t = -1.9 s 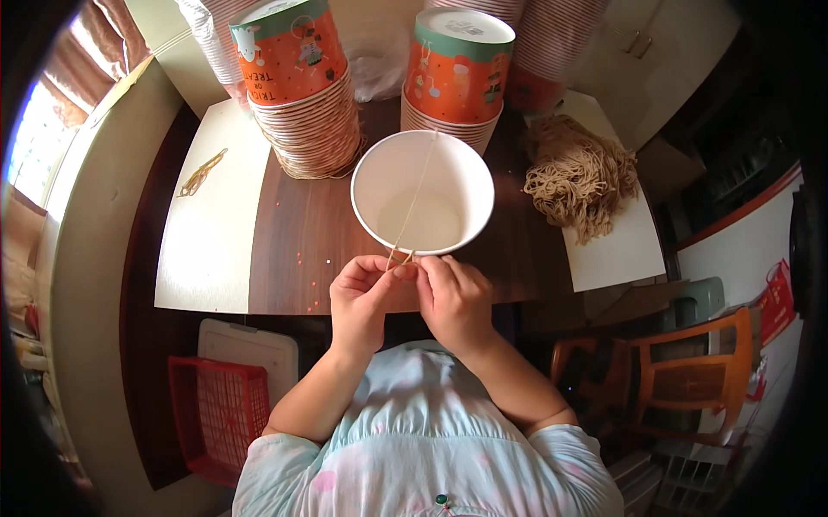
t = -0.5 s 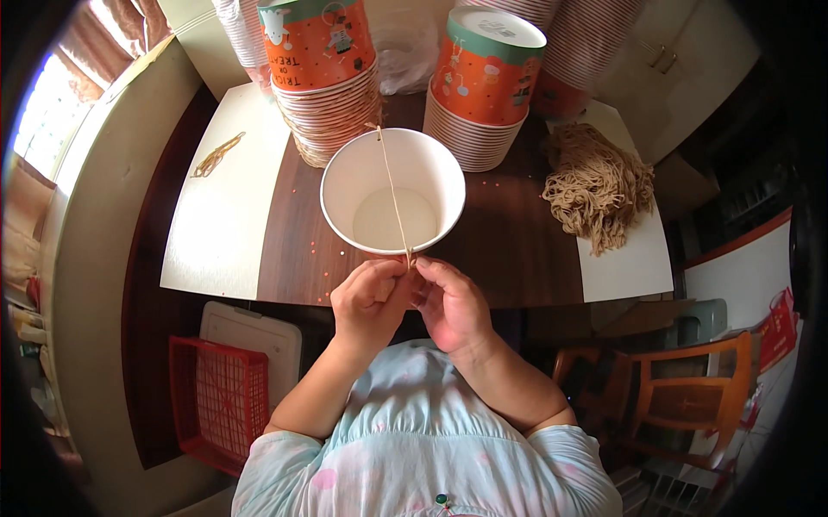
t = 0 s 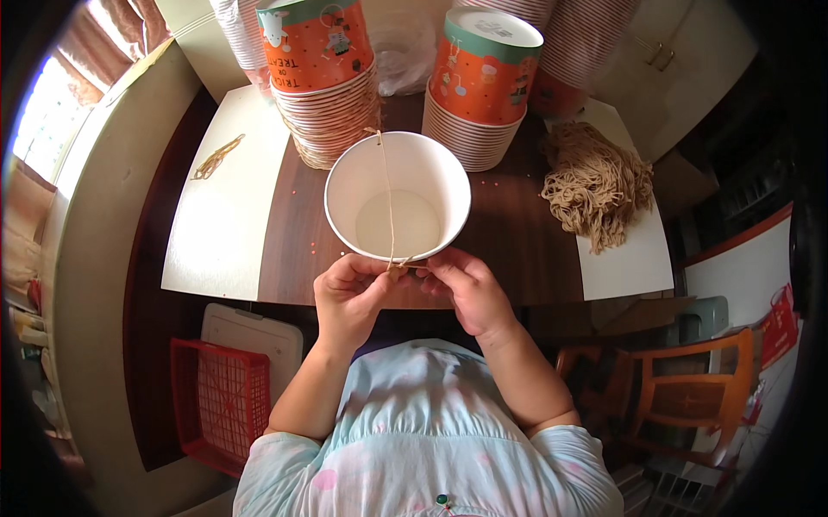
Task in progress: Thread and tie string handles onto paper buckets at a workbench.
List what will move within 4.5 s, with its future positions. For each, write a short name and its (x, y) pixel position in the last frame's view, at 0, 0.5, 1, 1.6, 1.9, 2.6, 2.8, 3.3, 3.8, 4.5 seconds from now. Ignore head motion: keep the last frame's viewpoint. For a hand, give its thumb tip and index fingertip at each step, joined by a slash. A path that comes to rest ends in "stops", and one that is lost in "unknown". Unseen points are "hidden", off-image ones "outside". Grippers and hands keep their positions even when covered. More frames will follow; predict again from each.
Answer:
orange paper bucket with white inside: (397, 198) (395, 197) (404, 195) (408, 194) (434, 206) outside (321, 27) (314, 33) stops
orange paper bucket with white inside: (484, 67) (484, 67) (484, 67) (484, 67) (484, 67) (484, 67) (484, 67) (475, 60) outside (436, 219)
tan twine string: (391, 211) (387, 212) (388, 203) (397, 179) (423, 220) hidden hidden hidden hidden hidden
left hand: (390, 271)/(390, 269) (395, 269)/(396, 267) (394, 270)/(391, 269) (348, 243)/(353, 251) (372, 304)/(374, 305) outside (316, 36)/(266, 0) (466, 136)/(397, 74) (480, 113)/(441, 71) (368, 205)/(379, 180)
right hand: (434, 258)/(418, 257) (438, 250)/(440, 255) (401, 272)/(408, 268) (415, 272)/(415, 249) (468, 165)/(466, 150) (360, 11)/outside (366, 69)/(363, 11) (476, 46)/(487, 31) (709, 42)/(698, 36) (563, 186)/(562, 188)

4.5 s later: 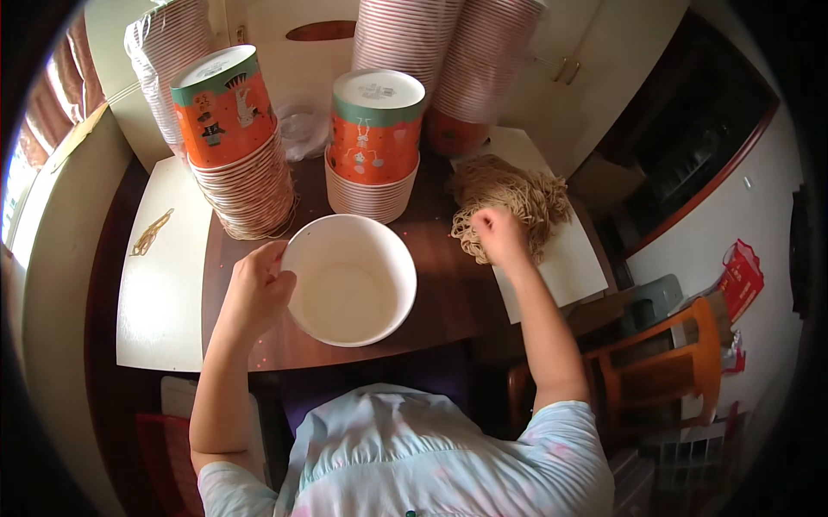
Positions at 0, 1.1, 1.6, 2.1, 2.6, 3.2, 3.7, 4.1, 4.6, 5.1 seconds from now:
orange paper bucket with white inside: (347, 279) (356, 288) (356, 288) (356, 288) (374, 306) (373, 306) (381, 309) (387, 306) stops
tan twine string: hidden (456, 97) (414, 243) (353, 239) (350, 273) (341, 279) (332, 285) (348, 302) (363, 288) (408, 249)
left hand: (285, 275)/(293, 250) (393, 245)/(388, 202) (357, 271)/(358, 277) (324, 251)/(319, 214) (308, 290)/(321, 279) (302, 286)/(318, 278) (314, 294)/(323, 289) (292, 289)/(298, 296) (305, 305)/(304, 274) (325, 306)/(327, 306)
right hand: (473, 222)/(473, 224) (491, 85)/(475, 97) (433, 218)/(425, 162) (354, 243)/(357, 244) (353, 275)/(358, 278) (344, 279)/(350, 284) (335, 289)/(336, 293) (341, 329)/(351, 289) (372, 292)/(379, 291) (428, 236)/(427, 243)

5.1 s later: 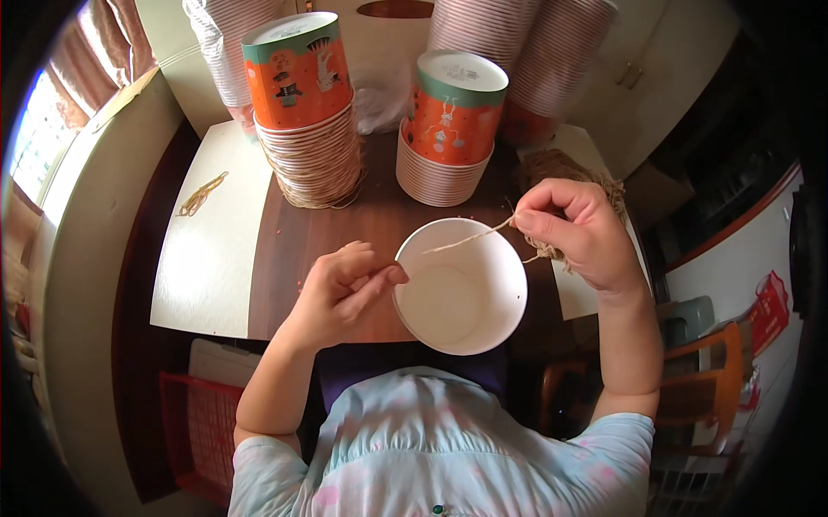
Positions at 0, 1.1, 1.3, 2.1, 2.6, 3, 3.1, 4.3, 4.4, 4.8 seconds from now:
orange paper bucket with white inside: (459, 286) (459, 286) (459, 286) (459, 286) (459, 286) (459, 286) (458, 282) (455, 284) (455, 258) (434, 234)
tan twine string: (498, 227) (439, 275) (433, 267) (428, 263) (415, 274) (406, 270) (403, 269) (425, 318) (432, 304) (416, 286)
left hand: (399, 278)/(401, 279) (438, 266)/(438, 273) (424, 267)/(423, 279) (416, 271)/(413, 261) (372, 265)/(382, 253) (375, 273)/(382, 262) (376, 275)/(384, 264) (375, 313)/(378, 315) (383, 320)/(389, 318) (393, 300)/(395, 299)
right hand: (520, 217)/(517, 224) (435, 292)/(416, 218) (437, 272)/(425, 252) (436, 267)/(436, 258) (419, 273)/(417, 277) (413, 268)/(412, 272) (410, 267)/(410, 272) (451, 353)/(469, 330) (452, 334)/(465, 319) (440, 296)/(445, 292)

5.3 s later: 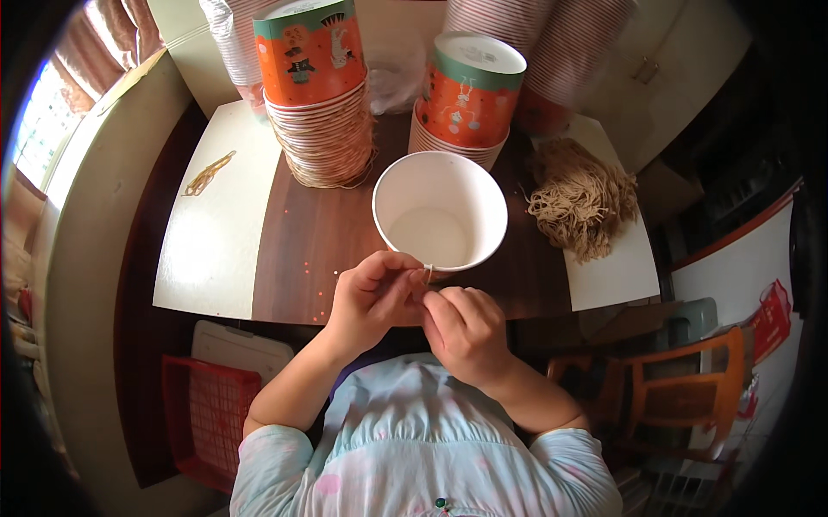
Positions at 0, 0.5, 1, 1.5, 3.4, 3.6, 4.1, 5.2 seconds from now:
orange paper bucket with white inside: (439, 213) (439, 220) (437, 223) (428, 219) (401, 215) (402, 214) (401, 214) (396, 219)
tan twine string: (428, 277) (428, 282) (427, 288) (413, 287) (418, 289) (420, 284) (418, 282) (405, 292)
left hand: (414, 275)/(418, 270) (422, 294)/(417, 265) (419, 307)/(419, 273) (410, 293)/(399, 276) (397, 309)/(395, 290) (421, 313)/(412, 280) (411, 296)/(408, 288) (391, 302)/(391, 303)
right hand: (433, 308)/(431, 297) (445, 329)/(450, 318) (450, 288)/(444, 283) (424, 297)/(423, 278) (428, 276)/(417, 275) (426, 276)/(416, 281) (435, 271)/(425, 276) (424, 279)/(411, 278)

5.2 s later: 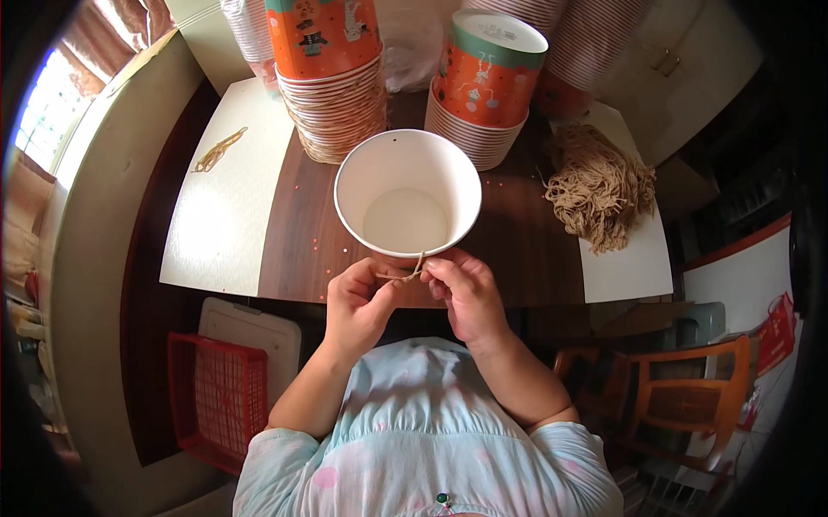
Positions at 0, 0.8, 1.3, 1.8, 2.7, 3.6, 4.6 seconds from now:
orange paper bucket with white inside: (408, 195) (409, 197) (411, 198) (410, 200) (421, 217) (396, 250) (411, 225)
tan twine string: (414, 271) (415, 268) (421, 270) (415, 293) (411, 296) (390, 211) (357, 237)
left hand: (400, 282)/(400, 282) (402, 276)/(404, 274) (399, 278)/(403, 273) (393, 296)/(395, 298) (338, 342)/(341, 331) (389, 199)/(388, 215) (332, 246)/(335, 237)
right hand: (435, 259)/(421, 258) (439, 264)/(428, 266) (444, 261)/(437, 264) (424, 290)/(420, 280) (503, 254)/(499, 214) (363, 249)/(340, 157) (365, 233)/(365, 232)

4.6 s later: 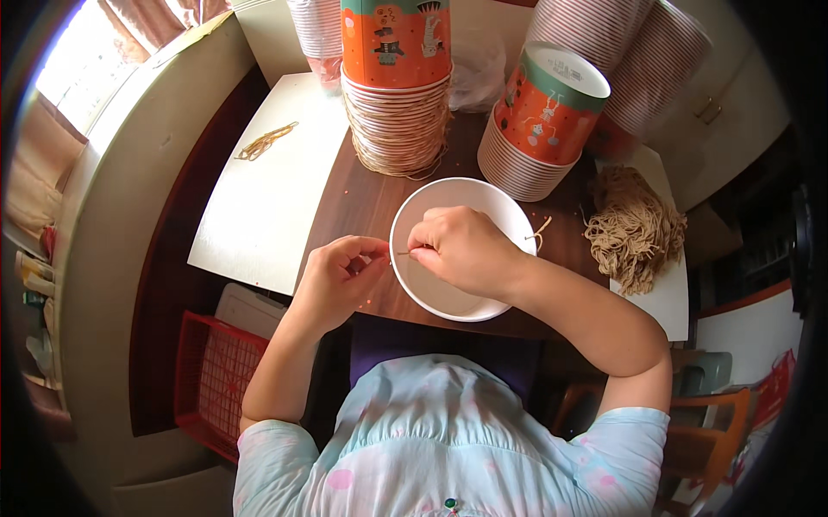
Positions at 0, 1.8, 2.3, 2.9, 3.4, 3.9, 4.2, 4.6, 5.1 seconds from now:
orange paper bucket with white inside: (462, 249) (492, 240) (496, 257) (499, 249) (490, 243) (451, 223) (430, 222) stops
tan twine string: (409, 253) (472, 297) (460, 280) (495, 260) (478, 279) (449, 235) (427, 236) stops
left hand: (383, 259)/(385, 250) (436, 291)/(447, 295) (460, 298)/(466, 297) (443, 305)/(445, 297) (448, 315)/(449, 307) (445, 302)/(444, 295) (440, 302)/(438, 295) stops
right hand: (418, 251)/(417, 250) (484, 316)/(490, 295) (476, 242)/(493, 229) (482, 317)/(480, 314) (480, 325)/(481, 316) (461, 305)/(458, 288) (463, 295)/(448, 286) (462, 289)/(440, 281) (457, 289)/(441, 280)

